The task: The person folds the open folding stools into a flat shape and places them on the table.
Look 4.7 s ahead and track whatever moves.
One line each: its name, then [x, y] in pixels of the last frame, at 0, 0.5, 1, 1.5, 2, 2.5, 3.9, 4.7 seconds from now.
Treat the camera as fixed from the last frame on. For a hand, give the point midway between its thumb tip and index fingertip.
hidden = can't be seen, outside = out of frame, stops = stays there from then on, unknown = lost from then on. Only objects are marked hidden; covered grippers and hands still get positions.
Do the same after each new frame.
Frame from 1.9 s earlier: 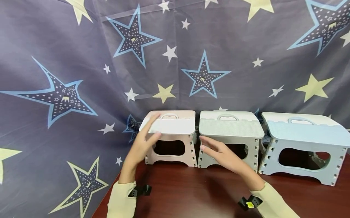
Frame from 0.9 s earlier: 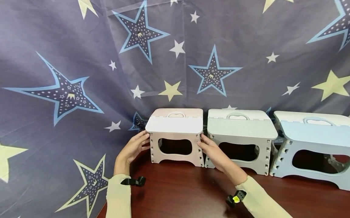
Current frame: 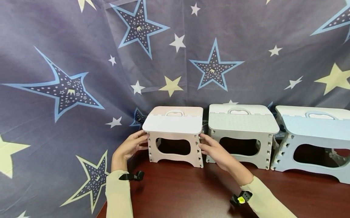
left hand: [146, 133] [146, 134] [146, 135] [146, 138] [145, 139] [144, 140] [144, 143] [145, 144]
right hand: [195, 138] [194, 140] [194, 142] [194, 144] stops

